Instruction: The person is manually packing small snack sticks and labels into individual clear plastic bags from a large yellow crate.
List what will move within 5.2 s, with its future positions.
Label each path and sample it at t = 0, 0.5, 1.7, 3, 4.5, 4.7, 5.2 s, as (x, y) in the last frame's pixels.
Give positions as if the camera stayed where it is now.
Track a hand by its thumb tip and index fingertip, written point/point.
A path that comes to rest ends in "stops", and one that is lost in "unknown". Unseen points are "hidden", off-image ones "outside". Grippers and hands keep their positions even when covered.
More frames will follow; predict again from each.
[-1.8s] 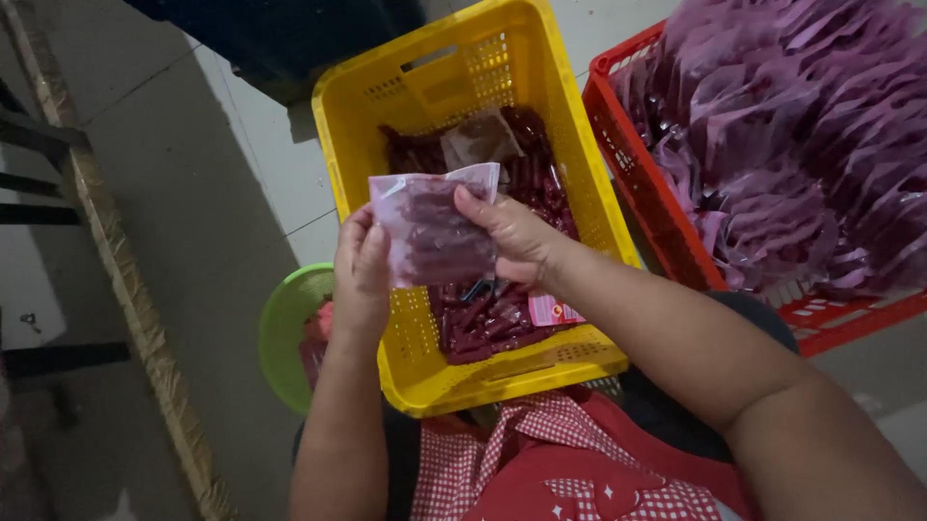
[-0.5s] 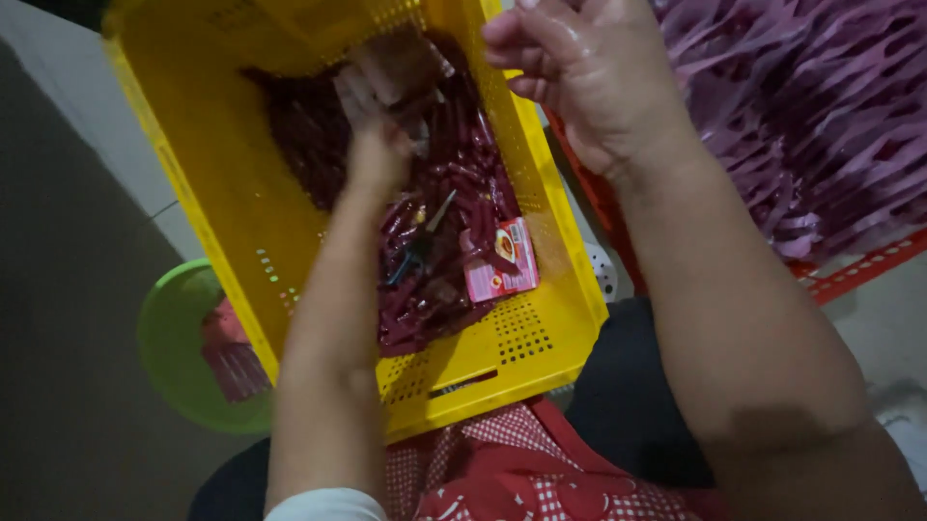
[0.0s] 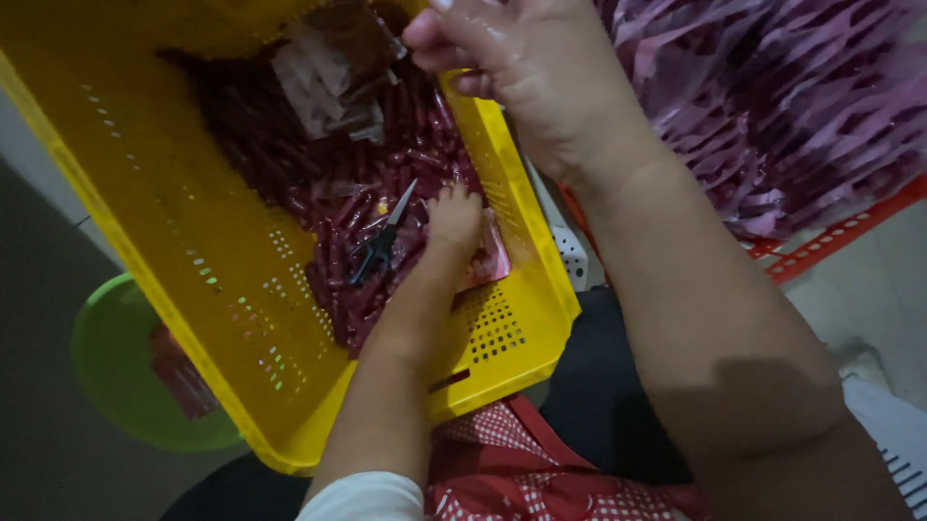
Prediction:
pink-labelled clear plastic bag: (485, 253) (436, 177) (358, 172) (392, 132) (417, 117) (420, 115) (413, 111)
bunch of dark red snack sticks: hidden hidden hidden hidden (356, 152) (357, 152) (348, 181)
left hand: (489, 210)/(474, 200) (395, 179)/(397, 184) (345, 194)/(312, 186) (383, 213)/(354, 202) (372, 155)/(352, 165) (376, 149)/(353, 160) (367, 184)/(357, 168)
right hand: (432, 11)/(426, 23) (424, 23)/outside (312, 160)/(318, 145) (389, 62)/(380, 55) (427, 53)/(416, 39) (430, 53)/(415, 39) (436, 53)/(407, 31)

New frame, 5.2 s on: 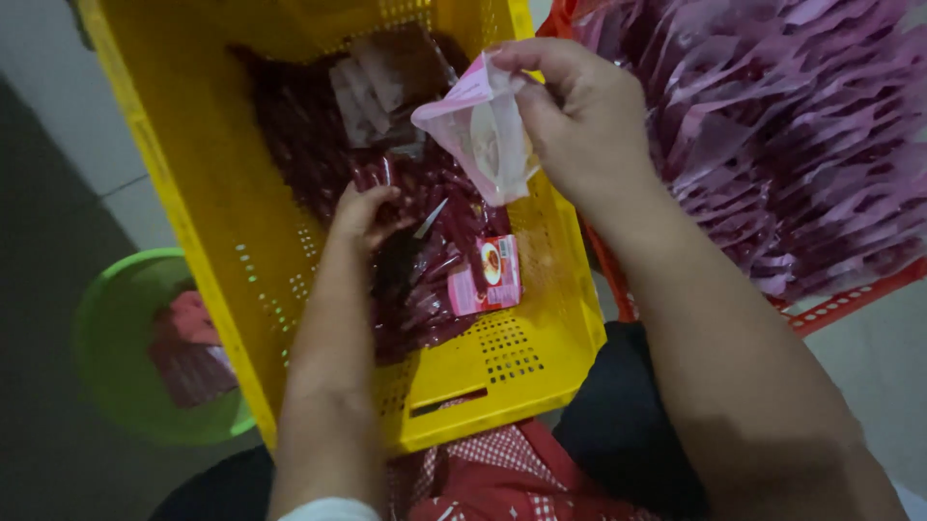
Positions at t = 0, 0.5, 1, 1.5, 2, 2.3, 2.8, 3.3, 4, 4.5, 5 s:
pink-labelled clear plastic bag: (478, 130) (420, 200) (438, 249) (393, 231) (396, 227) (395, 218) (355, 220) (318, 275) (296, 293) (310, 304) (325, 313)
bunch of dark red snack sticks: (380, 188) (352, 293) (389, 336) (373, 270) (382, 261) (389, 270) (366, 237) (330, 290) (300, 312) (317, 317) (328, 313)
left hand: (398, 193)/(391, 177) (389, 326)/(378, 276) (422, 362)/(411, 318) (405, 308)/(385, 252) (401, 286)/(387, 232) (414, 301)/(398, 230) (336, 276)/(354, 218) (263, 313)/(282, 286) (248, 397)/(263, 360) (285, 413)/(309, 359) (300, 387)/(280, 310)
right hand: (516, 81)/(495, 59) (419, 171)/(401, 139) (422, 220)/(417, 213) (386, 232)/(380, 214) (394, 227)/(375, 207) (387, 222)/(371, 214) (421, 193)/(429, 91) (374, 270)/(340, 262) (339, 304)/(306, 264) (339, 363)/(276, 291) (346, 342)/(307, 279)

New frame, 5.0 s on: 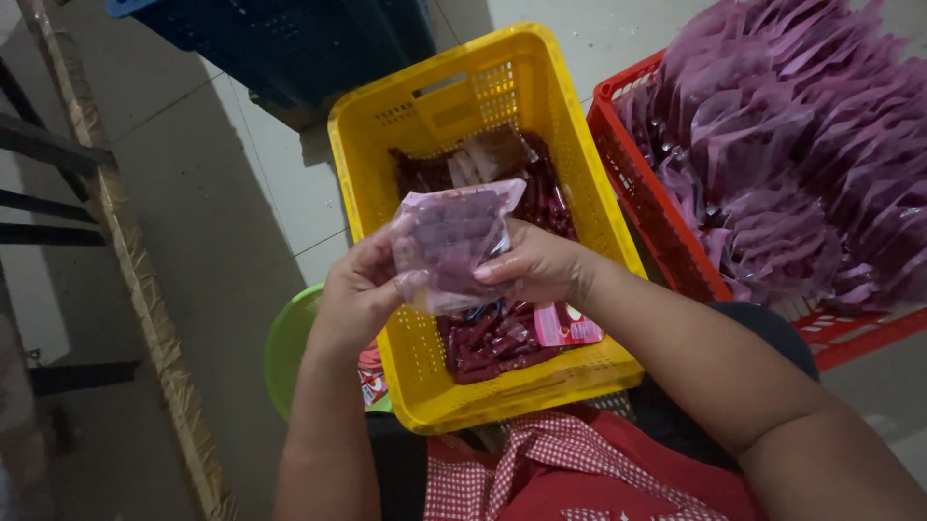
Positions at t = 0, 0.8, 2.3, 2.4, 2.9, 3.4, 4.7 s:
pink-labelled clear plastic bag: (455, 246) (460, 240) (465, 219) (465, 219) (450, 235) (457, 221) (456, 275)
bunch of dark red snack sticks: (456, 246) (465, 249) (472, 225) (471, 226) (455, 244) (463, 230) (458, 282)
left hand: (440, 278)/(434, 231) (424, 251)/(415, 221) (394, 228)/(378, 207) (368, 215)/(387, 201) (417, 228)/(393, 209) (402, 230)/(443, 217) (418, 241)/(425, 242)
right hand: (464, 275)/(444, 236) (462, 240)/(453, 220) (469, 221)/(456, 199) (467, 213)/(452, 197) (451, 260)/(440, 234) (473, 212)/(464, 205) (612, 73)/(596, 71)

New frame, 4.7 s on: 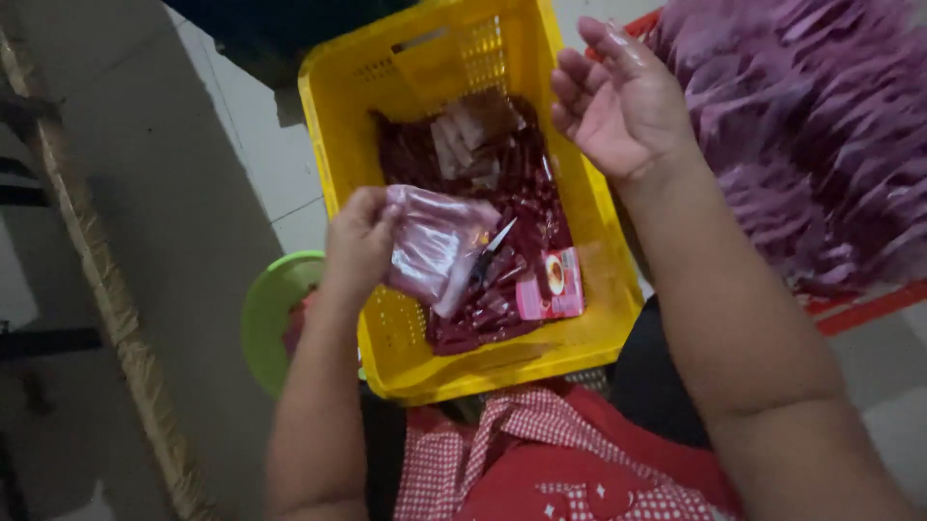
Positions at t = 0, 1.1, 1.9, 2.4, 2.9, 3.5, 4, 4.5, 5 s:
pink-labelled clear plastic bag: (437, 246) (493, 120) stops
pink-labelled clear plastic bag: (550, 287) (556, 284) (492, 128) (473, 114) (499, 149) (515, 134) (539, 146) stops
bunch of dark red snack sticks: hidden hidden hidden hidden hidden hidden hidden (450, 249) (448, 221)
left hand: (396, 210)/(404, 211) (555, 278)/(557, 255) (459, 149)/(463, 149) (462, 162)/(434, 142) (501, 156)/(490, 143) (457, 157)/(453, 152) (460, 261)/(450, 257) (461, 260)/(450, 242) (448, 225)/(448, 196)
right hand: (605, 29)/(589, 27) (587, 47)/(585, 52) (545, 104)/(566, 69) (507, 122)/(507, 121) (481, 146)/(483, 144) (528, 117)/(532, 114) (540, 115)/(525, 102) (539, 114)/(525, 106) (545, 103)/(521, 94)

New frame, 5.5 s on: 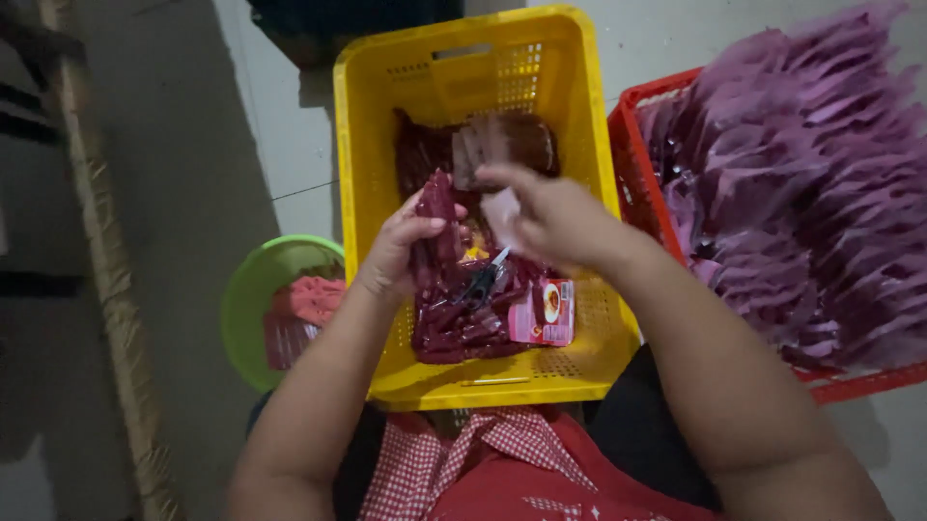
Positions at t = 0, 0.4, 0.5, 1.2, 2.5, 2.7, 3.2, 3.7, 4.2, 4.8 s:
pink-labelled clear plastic bag: (504, 220) (484, 276) (481, 268) (520, 190) (504, 200) (498, 193) (476, 203) (471, 192) (470, 202) (464, 202)
bunch of dark red snack sticks: (436, 232) (420, 224) (420, 223) (468, 267) (488, 226) (488, 233) (478, 217) (474, 211) (469, 220) (465, 220)
left hand: (442, 227)/(446, 183) (423, 218)/(424, 176) (419, 215)/(420, 170) (470, 250)/(491, 216) (483, 227)/(485, 210) (481, 223)/(491, 205) (450, 216)/(466, 175) (444, 257)/(437, 197) (457, 248)/(451, 231) (423, 243)/(417, 198)
right hand: (516, 233)/(482, 178) (490, 283)/(449, 261) (491, 274)/(453, 234) (513, 205)/(498, 185) (495, 197)/(477, 199) (491, 199)/(473, 195) (480, 167)/(469, 181) (497, 198)/(484, 176) (477, 256)/(458, 203) (472, 232)/(457, 191)

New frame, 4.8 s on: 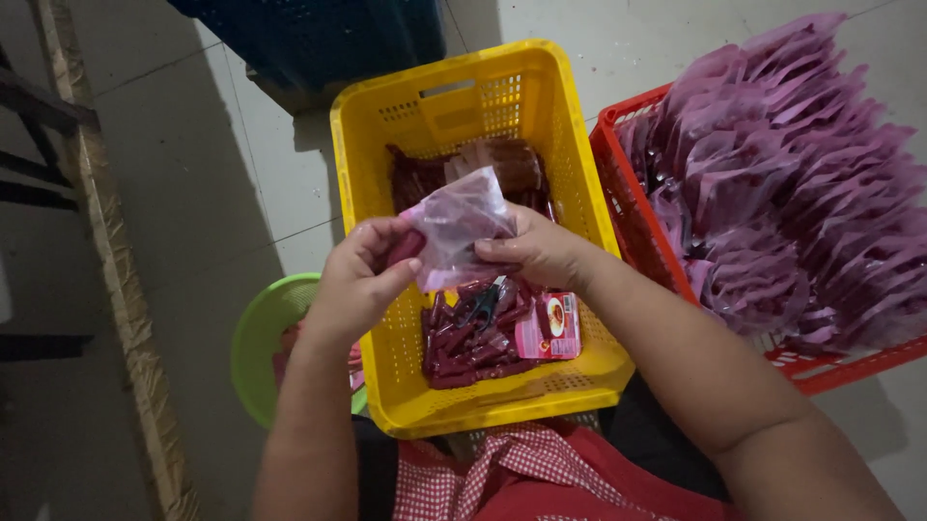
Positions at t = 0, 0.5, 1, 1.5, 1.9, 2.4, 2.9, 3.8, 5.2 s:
pink-labelled clear plastic bag: (461, 227) (465, 232) (475, 230) (471, 239) (468, 233) (466, 234) (442, 238) (528, 135) hidden
pink-labelled clear plastic bag: (547, 327) (547, 327) (547, 327) (547, 327) (547, 327) (547, 327) (547, 327) (547, 327) (481, 161)
bunch of dark red snack sticks: (463, 243) (469, 247) (478, 247) (474, 251) (474, 243) (475, 242) (445, 251) hidden hidden
left hand: (426, 269)/(416, 227) (410, 260)/(407, 238) (409, 254)/(397, 226) (445, 238)/(440, 222) (421, 228)/(421, 222) (385, 194)/(394, 194) (416, 216)/(416, 227) (545, 268)/(545, 267) (461, 166)/(460, 178)
right hand: (471, 254)/(453, 217) (476, 234)/(459, 211) (478, 228)/(472, 209) (471, 227)/(463, 216) (489, 195)/(465, 208) (482, 210)/(469, 217) (529, 139)/(516, 149) (608, 109)/(609, 112) (513, 179)/(509, 173)

